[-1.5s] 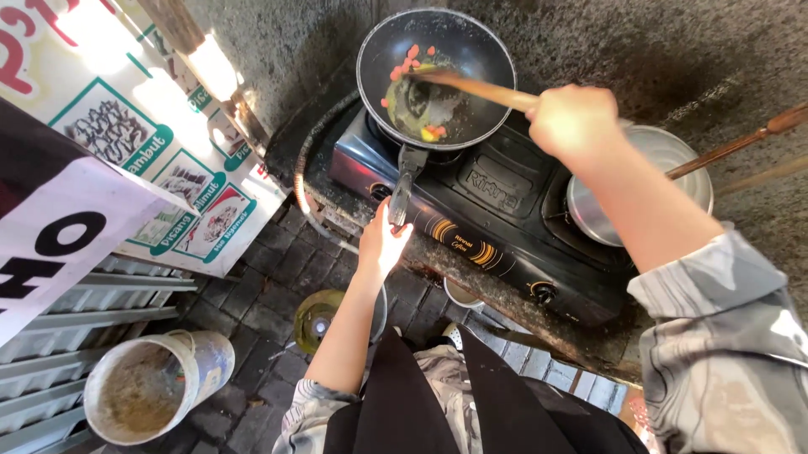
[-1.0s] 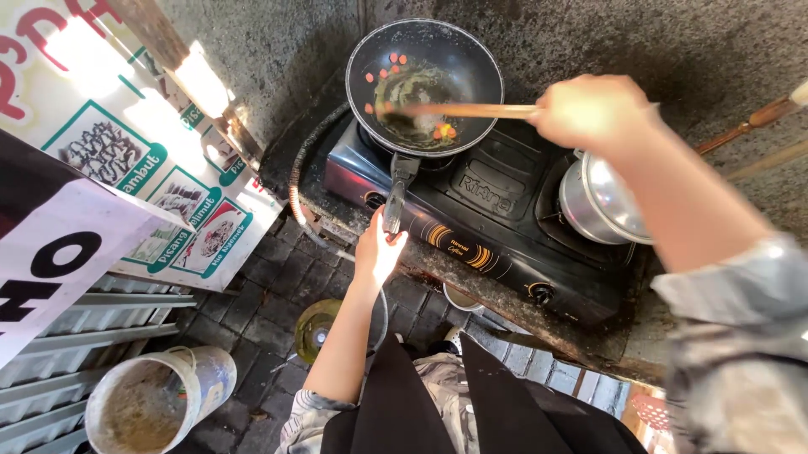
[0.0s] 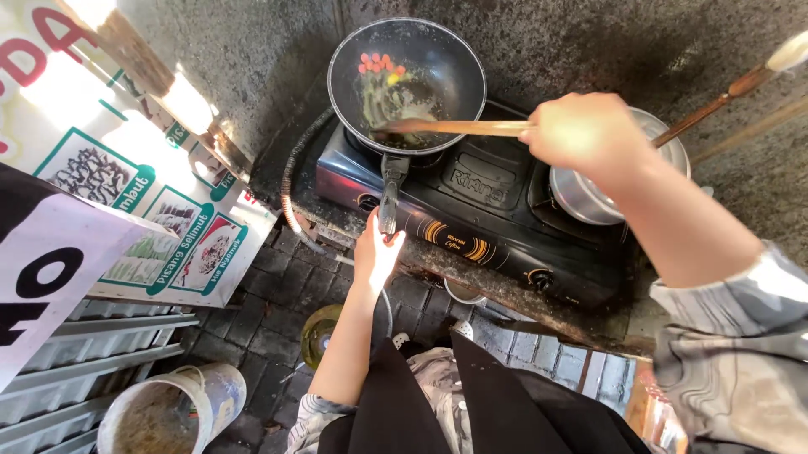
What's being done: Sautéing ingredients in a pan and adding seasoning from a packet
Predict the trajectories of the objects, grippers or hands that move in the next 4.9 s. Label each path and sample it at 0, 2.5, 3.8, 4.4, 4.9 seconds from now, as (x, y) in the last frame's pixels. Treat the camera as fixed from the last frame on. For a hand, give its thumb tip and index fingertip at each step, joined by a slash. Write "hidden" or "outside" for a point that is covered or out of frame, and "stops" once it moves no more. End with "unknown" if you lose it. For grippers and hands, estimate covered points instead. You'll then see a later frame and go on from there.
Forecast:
wooden spatula: (473, 127) (565, 92) (517, 101) (462, 106) (476, 105)
left hand: (403, 234)/(380, 210) (367, 214)/(377, 214) (406, 226)/(392, 213) stops
right hand: (540, 127)/(555, 152) (646, 83)/(639, 61) (570, 86)/(586, 98) (531, 103)/(541, 118) (533, 91)/(553, 103)

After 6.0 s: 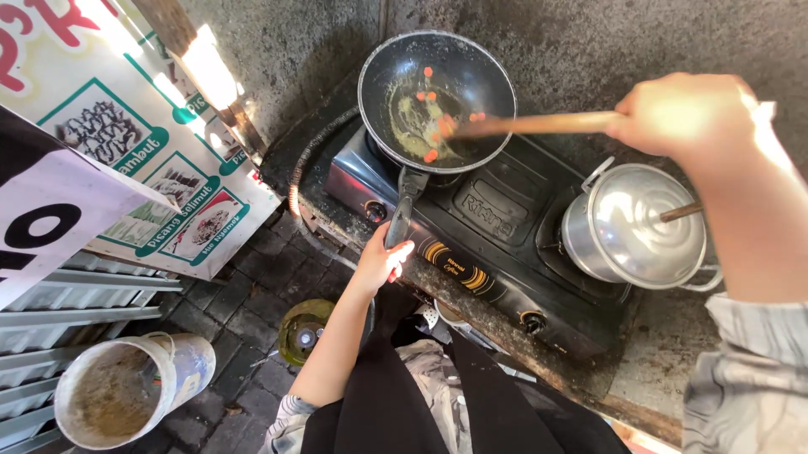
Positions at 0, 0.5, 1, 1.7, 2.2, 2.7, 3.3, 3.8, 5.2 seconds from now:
wooden spatula: (545, 124) (549, 100) (508, 112) (519, 129) (502, 100) (560, 155) (485, 120) (497, 143) (554, 130)
right hand: (619, 124)/(626, 134) (607, 115)/(628, 130) (558, 140)/(564, 157) (570, 135)/(577, 155) (544, 123)/(562, 133) (612, 152)/(617, 161) (544, 146)/(546, 159) (566, 152)/(566, 172) (618, 140)/(616, 136)

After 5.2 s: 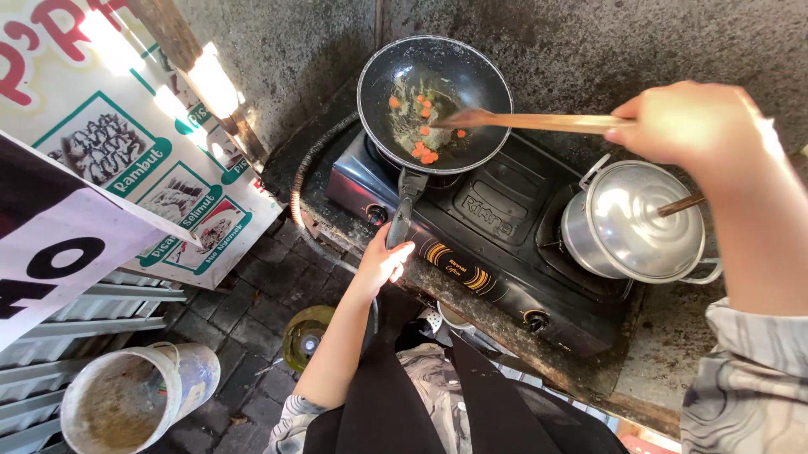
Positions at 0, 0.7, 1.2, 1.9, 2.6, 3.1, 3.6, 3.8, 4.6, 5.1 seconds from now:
wooden spatula: (549, 122) (510, 141) (542, 141) (507, 119) (503, 130) (507, 112) (580, 138) (552, 121) (535, 131) (502, 101)
left hand: (413, 241)/(400, 221) (413, 243)/(402, 222) (401, 240)/(402, 224) (400, 249)/(397, 230) stops
right hand: (611, 130)/(610, 127) (569, 149)/(576, 167) (598, 141)/(610, 160) (572, 131)/(573, 128) (570, 136)/(574, 148) (563, 131)/(566, 143) (635, 145)/(635, 134) (612, 134)/(616, 125) (584, 138)/(602, 159) (556, 121)/(567, 137)

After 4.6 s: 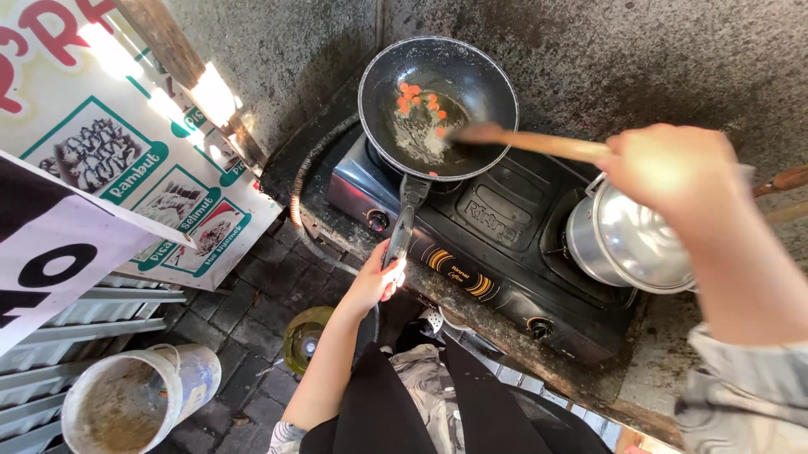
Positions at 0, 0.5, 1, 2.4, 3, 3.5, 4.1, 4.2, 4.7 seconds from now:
wooden spatula: (545, 144) (511, 112) (491, 136) (500, 146) (579, 146) (514, 140) (532, 152) (535, 157) (538, 164)
left hand: (402, 261)/(403, 242) (401, 259)/(402, 239) (399, 261)/(398, 239) (401, 259)/(400, 240) (402, 259)/(401, 239) (403, 261)/(403, 239) (379, 221)/(381, 243) (377, 219)/(384, 239) (380, 224)/(380, 233)
right hand: (597, 152)/(614, 173) (567, 134)/(578, 149) (556, 143)/(558, 149) (566, 152)/(566, 157) (637, 143)/(634, 145) (581, 150)/(578, 145) (595, 214)/(583, 228) (598, 219)/(584, 231) (594, 221)/(592, 241)

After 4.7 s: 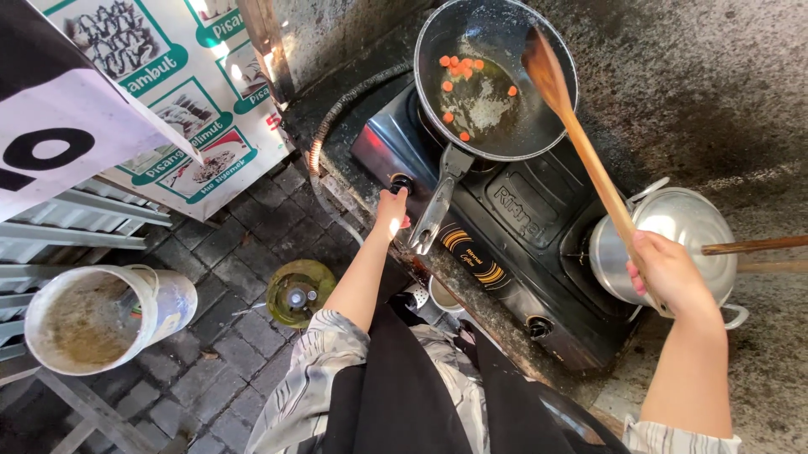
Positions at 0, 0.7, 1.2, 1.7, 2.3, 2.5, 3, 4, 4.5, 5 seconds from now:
wooden spatula: (591, 161) (576, 129) (599, 155) (630, 161) (584, 95) (592, 135) (664, 139) (604, 127) (575, 115) (582, 113)
left hand: (403, 188)/(399, 198) (400, 212)/(404, 206) (450, 247)/(421, 194) (429, 240)/(416, 196) (433, 240)/(419, 194) stops
right hand: (634, 233)/(625, 252) (623, 180)/(631, 184) (679, 183)/(663, 185) (710, 173)/(695, 179) (634, 126)/(639, 145) (664, 148)/(654, 151) (738, 147)/(724, 142) (681, 155)/(669, 147) (631, 154)/(620, 156) (641, 152)/(638, 142)

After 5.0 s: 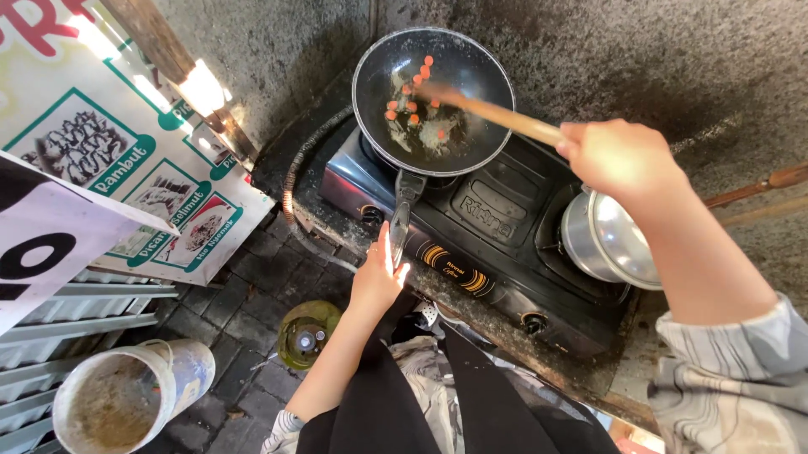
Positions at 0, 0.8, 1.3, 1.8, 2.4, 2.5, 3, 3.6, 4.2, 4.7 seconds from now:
wooden spatula: (505, 117) (542, 134) (496, 117) (484, 137) (521, 133) (496, 114) (529, 125) (493, 113) (511, 129) (517, 134)
right hand: (564, 141)/(565, 132) (619, 151)/(615, 139) (546, 147)/(542, 141) (549, 158)/(540, 151) (576, 140)/(582, 154) (554, 134)/(558, 148) (611, 139)/(606, 125) (548, 147)/(543, 140) (571, 154)/(563, 144) (570, 174)/(567, 164)

